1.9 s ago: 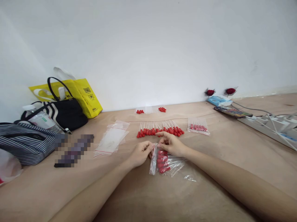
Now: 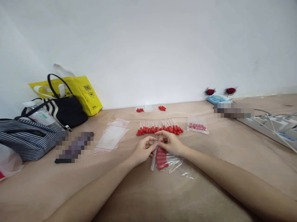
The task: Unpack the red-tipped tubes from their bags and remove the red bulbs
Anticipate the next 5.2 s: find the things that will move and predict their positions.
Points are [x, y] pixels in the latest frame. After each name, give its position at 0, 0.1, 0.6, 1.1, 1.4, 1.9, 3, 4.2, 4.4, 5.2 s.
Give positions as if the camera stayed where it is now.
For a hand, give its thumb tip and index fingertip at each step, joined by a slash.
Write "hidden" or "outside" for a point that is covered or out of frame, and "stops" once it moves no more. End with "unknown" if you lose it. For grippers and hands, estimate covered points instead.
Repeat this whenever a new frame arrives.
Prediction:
clear zip bag: [171, 160] [171, 160] [170, 162] [170, 162] [169, 162] [167, 151] [166, 150] [164, 149] stops
bunch of red-bulb droppers: [165, 152] [165, 152] hidden hidden hidden [162, 147] [161, 147] [143, 144] [134, 148] [132, 132]
bunch of red-bulb droppers: [166, 163] [166, 164] [166, 162] [164, 160] [164, 160] [163, 154] [165, 154] [163, 152] stops
left hand: [160, 145]/[157, 141] [160, 144]/[158, 142] [160, 150]/[158, 151] [157, 148]/[156, 150] [156, 150]/[156, 150] [152, 146]/[155, 145] [158, 155]/[161, 146] [146, 147]/[144, 147] [134, 153]/[132, 154] [143, 129]/[136, 131]
right hand: [157, 144]/[155, 135] [157, 144]/[155, 136] [156, 150]/[151, 149] [156, 148]/[155, 150] [156, 147]/[155, 151] [173, 155]/[168, 143] [176, 157]/[169, 141] stops

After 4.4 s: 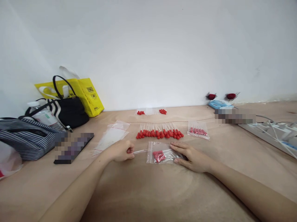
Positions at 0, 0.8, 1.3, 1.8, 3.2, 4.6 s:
bunch of red-bulb droppers: [134, 151] [132, 135] [132, 134] stops
bunch of red-bulb droppers: [163, 156] [163, 156] [164, 153] [165, 153] [150, 153] [122, 136]
left hand: [133, 156]/[131, 157] [143, 132]/[136, 134] [136, 131]/[131, 137] [151, 150]/[152, 151] [151, 155]/[150, 154] [127, 140]/[122, 144]

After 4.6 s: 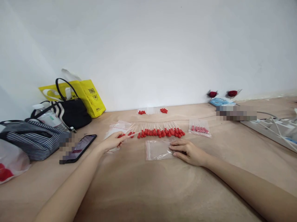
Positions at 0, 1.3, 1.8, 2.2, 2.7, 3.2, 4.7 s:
clear zip bag: [162, 149] [164, 150] [116, 132] [115, 136] [113, 136] stops
clear zip bag: [200, 128] [200, 128] [200, 128] [200, 128] [200, 128] [200, 126] [158, 154]
bunch of red-bulb droppers: [124, 135] [140, 132] [140, 132] [140, 132] hidden hidden hidden
bunch of red-bulb droppers: [204, 129] [204, 129] [204, 129] [204, 129] [203, 130] [203, 130] [161, 158]
bunch of red-bulb droppers: [195, 128] [195, 128] [195, 128] [195, 128] [196, 128] [196, 128] [160, 149]
left hand: [130, 139]/[124, 143] [158, 151]/[155, 143] [112, 135]/[108, 133] [109, 135]/[110, 132] [118, 139]/[120, 134] [158, 166]/[164, 156] [157, 164]/[162, 151]
right hand: [174, 155]/[168, 149] [175, 155]/[168, 150] [175, 155]/[168, 150] [175, 155]/[168, 150] [186, 132]/[186, 129] [197, 127]/[207, 123] [169, 155]/[171, 154]

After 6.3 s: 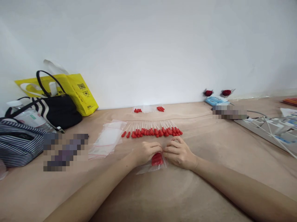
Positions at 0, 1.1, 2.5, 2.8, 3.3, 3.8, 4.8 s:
clear zip bag: [152, 160] [154, 157] [155, 154] stops
bunch of red-bulb droppers: [155, 161] [157, 158] [165, 152] [171, 147] [185, 135] [183, 128] [184, 130]
left hand: [159, 150]/[162, 153] [150, 168]/[154, 152] [152, 159]/[156, 150] stops
right hand: [166, 154]/[163, 156] [167, 153]/[162, 153] [167, 160]/[165, 155] [173, 153]/[173, 148] [187, 137]/[187, 135] [181, 129]/[182, 129] [188, 125]/[185, 128]

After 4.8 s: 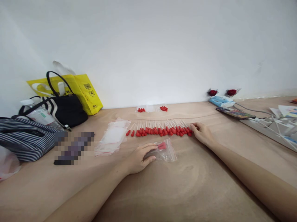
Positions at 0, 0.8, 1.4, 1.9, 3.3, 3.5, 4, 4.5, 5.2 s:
clear zip bag: [161, 151] [161, 154] [161, 155] [160, 155] [158, 156] [156, 157] [132, 136] [109, 141] [109, 141]
bunch of red-bulb droppers: [159, 147] [160, 151] [164, 152] [183, 138] [188, 130] [188, 130] hidden hidden hidden
left hand: [155, 158]/[159, 148] [155, 156]/[160, 148] [155, 158]/[160, 148] [155, 159]/[159, 148] [152, 156]/[155, 148] [152, 156]/[154, 146] [125, 138]/[122, 136] [106, 148]/[103, 138] [153, 160]/[158, 149]
right hand: [192, 124]/[189, 127] [166, 155]/[165, 147] [167, 156]/[167, 152] [187, 137]/[185, 134] [174, 149]/[169, 144] [174, 163]/[165, 153] [173, 160]/[165, 154] [173, 159]/[166, 153] [174, 156]/[167, 146]

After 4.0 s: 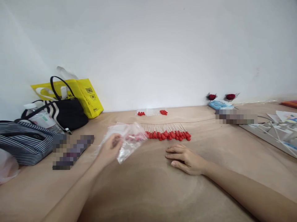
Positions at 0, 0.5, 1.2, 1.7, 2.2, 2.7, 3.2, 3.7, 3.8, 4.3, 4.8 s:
clear zip bag: [131, 141] [109, 145] stops
red rubber bulb: hidden hidden hidden [163, 137] [152, 133] [153, 146] [157, 150] [158, 152] [157, 152] [156, 153] [152, 152]
clear dropper tube: hidden hidden hidden hidden [160, 130] [162, 145] [163, 150] stops
left hand: [124, 142]/[122, 140] [106, 152]/[103, 142] [152, 165]/[157, 153] [165, 141]/[163, 137] [153, 135]/[152, 133] [154, 148]/[151, 147] [158, 154]/[161, 146] [157, 153]/[162, 149] [157, 153]/[162, 149] [156, 153]/[163, 149] [154, 153]/[157, 144]
right hand: [173, 165]/[165, 158] [173, 164]/[165, 158] [173, 161]/[166, 151] [173, 159]/[166, 151] [173, 158]/[166, 150] [169, 150]/[167, 143] [163, 151]/[160, 149] [163, 153]/[159, 153] [163, 154]/[159, 154] [164, 153]/[160, 156] [167, 153]/[161, 151]

